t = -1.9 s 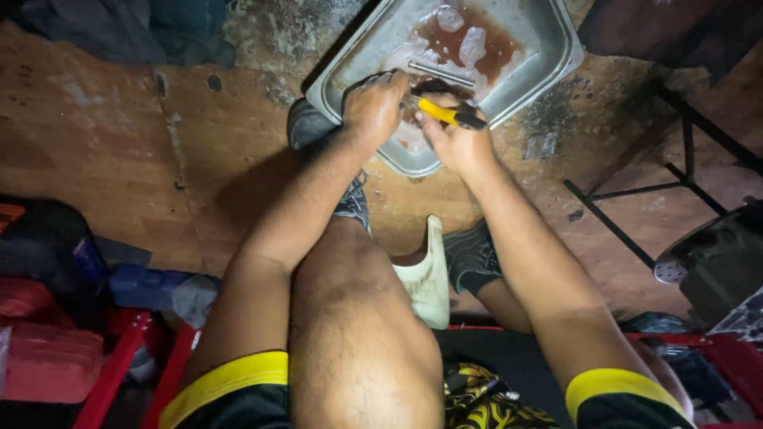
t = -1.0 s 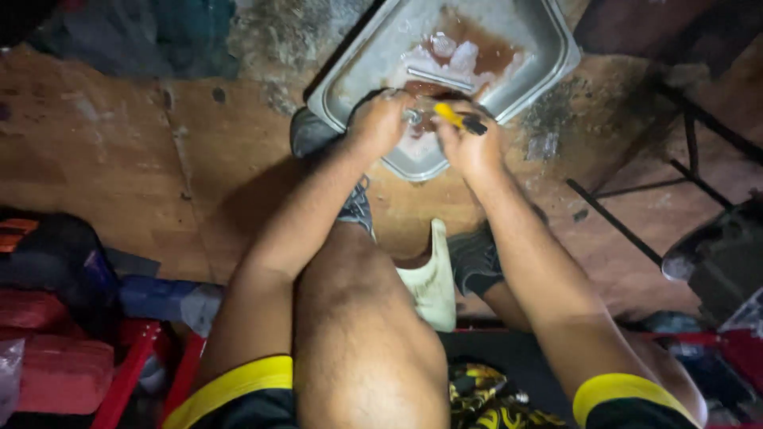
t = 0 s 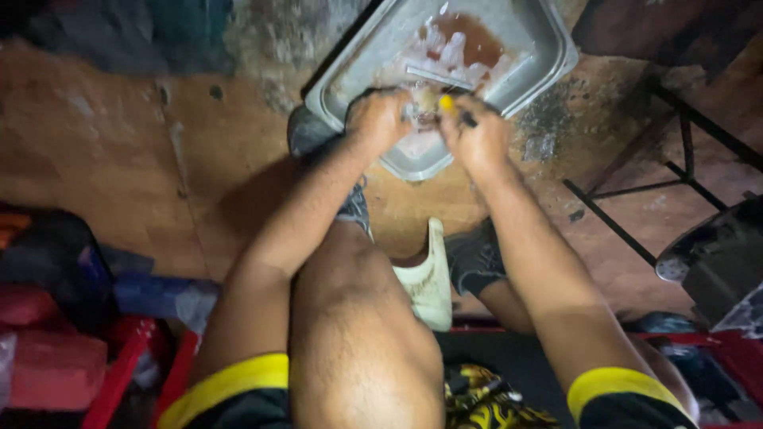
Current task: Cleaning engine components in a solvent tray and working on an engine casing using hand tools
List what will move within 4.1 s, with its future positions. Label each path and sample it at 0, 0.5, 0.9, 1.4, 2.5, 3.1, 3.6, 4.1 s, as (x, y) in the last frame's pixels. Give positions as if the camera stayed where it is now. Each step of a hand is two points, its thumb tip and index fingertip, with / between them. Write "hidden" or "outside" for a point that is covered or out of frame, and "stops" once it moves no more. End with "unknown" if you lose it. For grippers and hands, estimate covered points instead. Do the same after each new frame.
yellow-handled brush: (448, 105) (444, 119) (450, 116) (456, 126) (429, 128) (452, 124) (461, 89) (491, 83)
left hand: (407, 122)/(410, 107) (400, 108)/(412, 98) (404, 117)/(410, 108) (415, 112)/(424, 93) (417, 117)/(430, 98) (416, 108)/(417, 96) (407, 82)/(416, 69) (412, 93)/(411, 84)
right hand: (443, 113)/(455, 104) (428, 123)/(430, 114) (430, 115)/(439, 109) (425, 124)/(429, 117) (415, 131)/(424, 126) (426, 125)/(436, 116) (445, 91)/(456, 89) (480, 84)/(489, 72)

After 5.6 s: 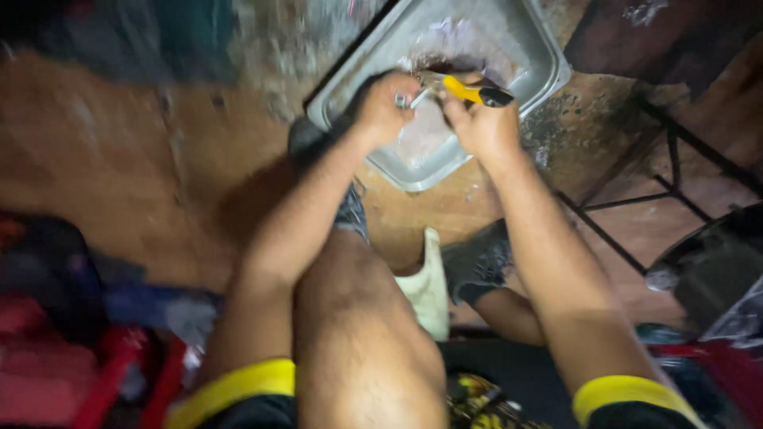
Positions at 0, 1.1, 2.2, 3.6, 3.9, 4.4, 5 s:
yellow-handled brush: (463, 91) (451, 131) (482, 109) (462, 106) (435, 114) (432, 128) (445, 130)
steel shaft rod: (420, 98) (405, 104) (403, 112) (421, 124) hidden hidden hidden
small metal shift forks: (402, 101) hidden hidden (408, 123) (413, 124) hidden hidden
left hand: (413, 111)/(417, 88) (411, 89)/(415, 78) (418, 98)/(421, 91) (412, 149)/(427, 99) (415, 135)/(427, 90) (411, 141)/(426, 88) (417, 154)/(426, 125)
right hand: (446, 93)/(452, 82) (426, 131)/(429, 124) (462, 105)/(471, 102) (461, 113)/(465, 101) (435, 120)/(438, 103) (424, 137)/(429, 127) (436, 135)/(449, 127)

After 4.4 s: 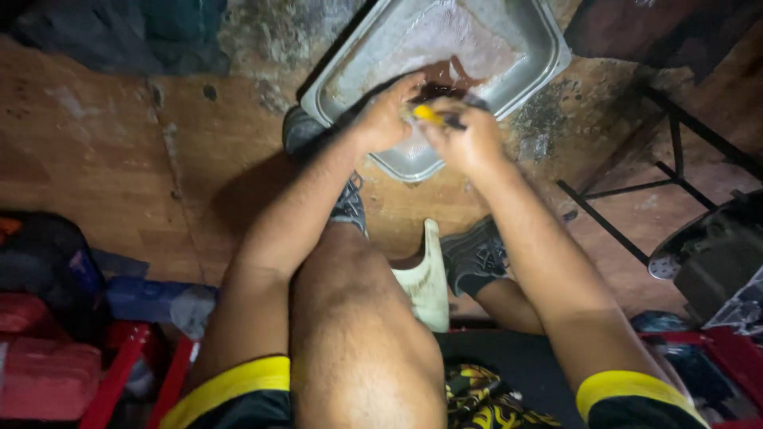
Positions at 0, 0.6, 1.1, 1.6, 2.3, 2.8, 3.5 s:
yellow-handled brush: (430, 116) (444, 117) (485, 98) (484, 98) (476, 101) (471, 118) (503, 133)
steel shaft rod: hidden hidden (414, 114) (413, 80) (397, 65) (391, 126) (391, 97)
left hand: (409, 129)/(424, 74) (416, 142)/(424, 112) (410, 109)/(421, 103) (415, 103)/(427, 86) (403, 65)/(410, 80) (407, 94)/(404, 82) (408, 77)/(406, 64)
right hand: (422, 125)/(428, 114) (434, 122)/(448, 114) (466, 94)/(473, 90) (466, 96)/(476, 94) (455, 101)/(462, 90) (457, 116)/(463, 104) (492, 111)/(482, 130)

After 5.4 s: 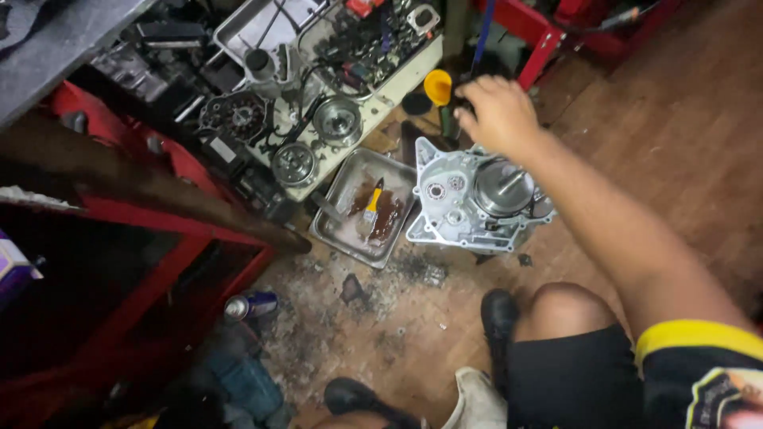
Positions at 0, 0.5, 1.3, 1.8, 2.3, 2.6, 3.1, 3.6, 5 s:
steel shaft rod: hidden hidden outside outside outside outside (178, 424) (185, 426) outside
green air blow gun with blue hose: hidden hidden (409, 113) (328, 237) (269, 379) (291, 416) (298, 417) outside outside
right hand: (456, 117)/(456, 97) (475, 120)/(465, 115) (459, 103)/(451, 95) (390, 215)/(399, 198) (296, 364)/(258, 348) (345, 381)/(252, 428) (343, 379)/(256, 427) (285, 401)/outside outside

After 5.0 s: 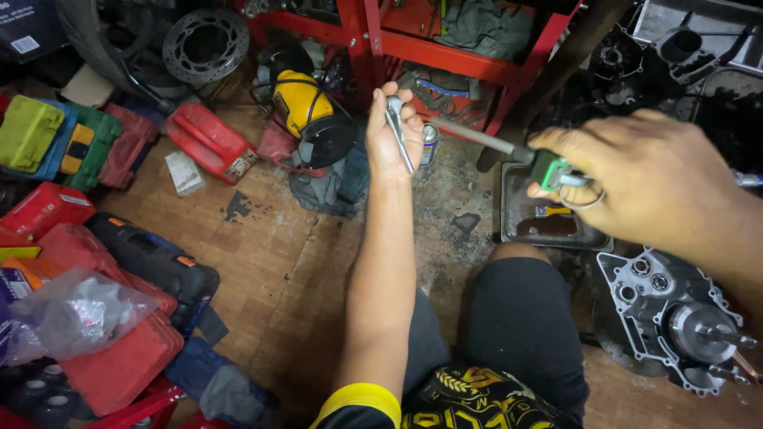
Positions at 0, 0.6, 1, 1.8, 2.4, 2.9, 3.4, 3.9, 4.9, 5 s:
steel shaft rod: (401, 143) hidden hidden hidden (406, 161) (414, 164) (436, 149) (430, 141) (443, 145) (440, 144)
small metal shift forks: (393, 111) hidden hidden hidden (400, 123) (408, 128) (420, 121) (414, 119) (433, 119) (431, 119)
green air blow gun with blue hose: (550, 169) (552, 173) (531, 181) (556, 159) (545, 159) (543, 160) (543, 177) (542, 195) (557, 153) (560, 156)
left hand: (380, 93)/(394, 86) (443, 132)/(439, 129) (464, 156)/(473, 145) (409, 110)/(414, 101) (401, 111)/(409, 101) (405, 116)/(420, 105) (410, 103)/(425, 95) (399, 102)/(408, 96) (422, 94)/(445, 82) (420, 92)/(439, 82)
right hand: (545, 195)/(541, 143) (547, 203)/(549, 156) (533, 208)/(553, 170) (545, 192)/(566, 139) (533, 195)/(543, 141) (536, 187)/(554, 141) (534, 205)/(545, 154) (535, 224)/(547, 183) (544, 183)/(564, 132) (545, 185)/(565, 133)

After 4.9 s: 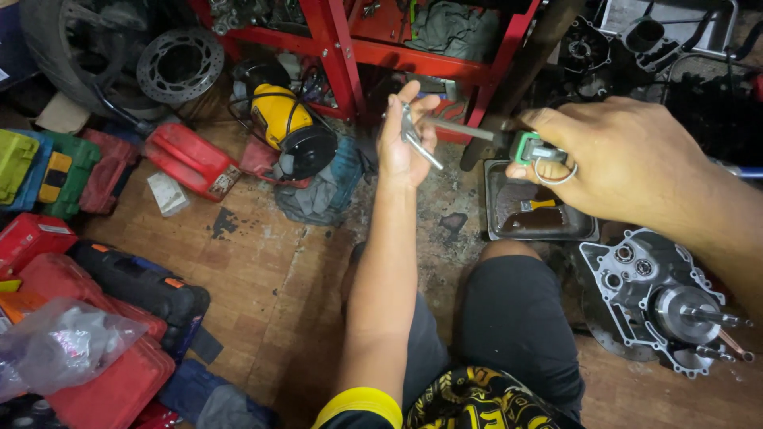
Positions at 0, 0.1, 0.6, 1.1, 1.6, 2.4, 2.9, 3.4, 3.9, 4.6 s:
steel shaft rod: (420, 147) (417, 146) (413, 143) (417, 141) (422, 143) (402, 139) (414, 144) (429, 150) (412, 140) (407, 208)
small metal shift forks: (408, 122) (406, 122) (406, 113) (424, 109) (427, 107) (380, 109) (436, 100) (420, 99) (387, 102) (396, 189)
green air blow gun with blue hose: (526, 148) (529, 150) (519, 159) (525, 143) (529, 147) (525, 178) (545, 125) (545, 140) (529, 172) (555, 177)
left hand: (394, 99)/(417, 85) (393, 97)/(412, 85) (404, 104)/(397, 86) (435, 115)/(426, 87) (432, 111)/(423, 83) (374, 111)/(376, 97) (436, 111)/(433, 82) (429, 103)/(419, 80) (369, 89)/(394, 98) (389, 170)/(400, 170)
right hand: (516, 178)/(531, 126) (517, 180)/(532, 127) (521, 184)/(527, 136) (517, 171)/(531, 118) (519, 176)/(535, 122) (523, 204)/(521, 154) (532, 159)/(554, 104) (532, 168)/(557, 120) (529, 182)/(544, 158) (565, 203)/(546, 151)

